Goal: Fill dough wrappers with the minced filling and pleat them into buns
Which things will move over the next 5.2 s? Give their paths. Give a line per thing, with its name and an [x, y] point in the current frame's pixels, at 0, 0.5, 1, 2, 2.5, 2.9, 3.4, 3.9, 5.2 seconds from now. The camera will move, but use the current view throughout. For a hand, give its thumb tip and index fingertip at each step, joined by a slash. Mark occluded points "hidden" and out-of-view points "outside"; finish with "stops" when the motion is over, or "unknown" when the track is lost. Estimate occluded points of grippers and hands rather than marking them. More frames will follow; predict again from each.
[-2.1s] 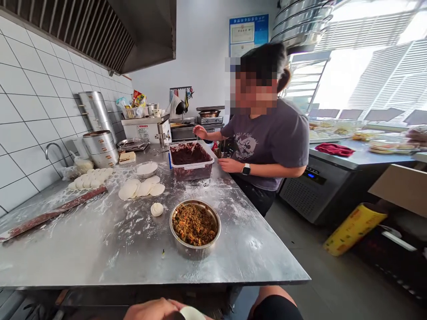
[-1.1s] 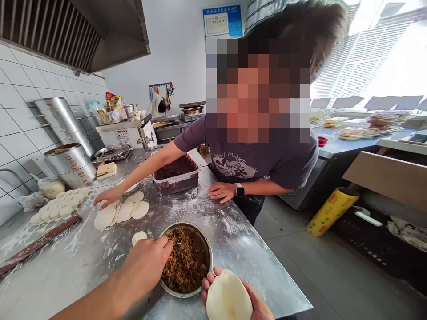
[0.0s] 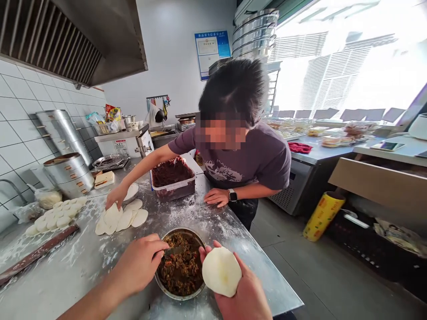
flat metal filling spatula: [171, 252] [176, 270] [171, 260] [175, 261] [191, 245] [181, 271] [186, 268] [166, 254] [193, 262]
round white dough wrapper: [222, 271] [226, 303] [230, 305] [233, 295] [198, 253] [200, 268] [199, 271] [227, 298] [201, 264]
left hand: [161, 249]/[170, 251] [166, 269]/[171, 278] [166, 259]/[170, 261] [175, 262]/[177, 260] [171, 262]/[187, 245] [163, 282]/[183, 267] [154, 281]/[178, 263] [152, 257]/[159, 262] [174, 274]/[194, 264]
right hand: [228, 249]/[216, 242] [226, 276]/[215, 268] [233, 276]/[220, 270] [238, 269]/[225, 261] [205, 239]/[197, 233] [207, 244]/[198, 240] [210, 246]/[200, 242] [225, 274]/[218, 267] [210, 241]/[200, 238]

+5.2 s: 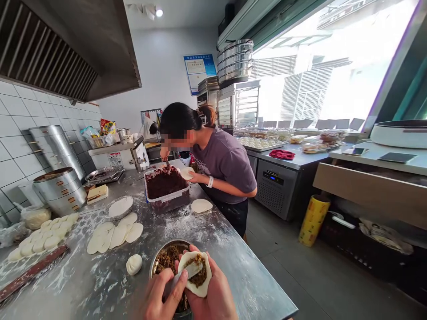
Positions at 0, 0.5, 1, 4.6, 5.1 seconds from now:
flat metal filling spatula: [187, 272] [185, 273] [183, 275] outside outside
round white dough wrapper: [195, 273] [192, 278] [195, 278] outside outside
right hand: [203, 248]/[194, 247] [199, 251]/[189, 250] [203, 252]/[193, 251] outside outside

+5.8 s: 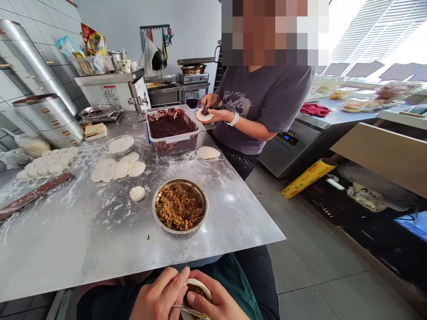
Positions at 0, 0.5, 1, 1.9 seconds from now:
left hand: [180, 290]/[189, 278] [180, 291]/[190, 284] [182, 288]/[186, 290] [184, 288]/[188, 292]
right hand: [192, 293]/[182, 287] [188, 295]/[185, 296] [191, 304]/[180, 286] [186, 289]/[183, 295]

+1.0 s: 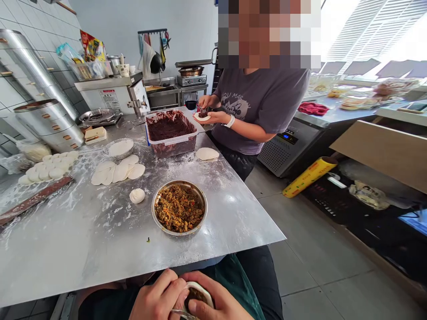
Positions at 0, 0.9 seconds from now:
right hand: [190, 305]/[179, 288] [185, 291]/[183, 297]

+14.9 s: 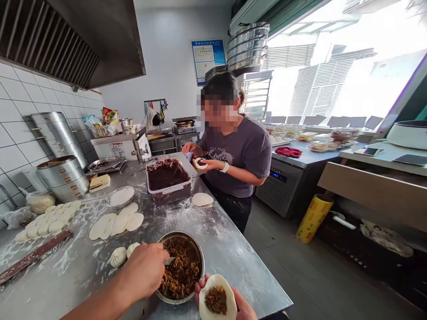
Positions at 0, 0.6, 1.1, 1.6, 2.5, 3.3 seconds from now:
flat metal filling spatula: [169, 260] [170, 260] [192, 264] [188, 274] [154, 252] [163, 269]
round white dough wrapper: [218, 300] [224, 286] [197, 264] [197, 272] [218, 297] [219, 302]
left hand: [158, 260]/[163, 270] [163, 262]/[172, 260] [168, 279]/[190, 266] [165, 284]/[185, 270] [137, 257]/[147, 260] [156, 267]/[162, 272]
right hand: [220, 276]/[216, 274] [223, 266]/[220, 261] [205, 243]/[197, 240] [205, 247]/[196, 246] [217, 273]/[214, 261] [218, 280]/[214, 272]

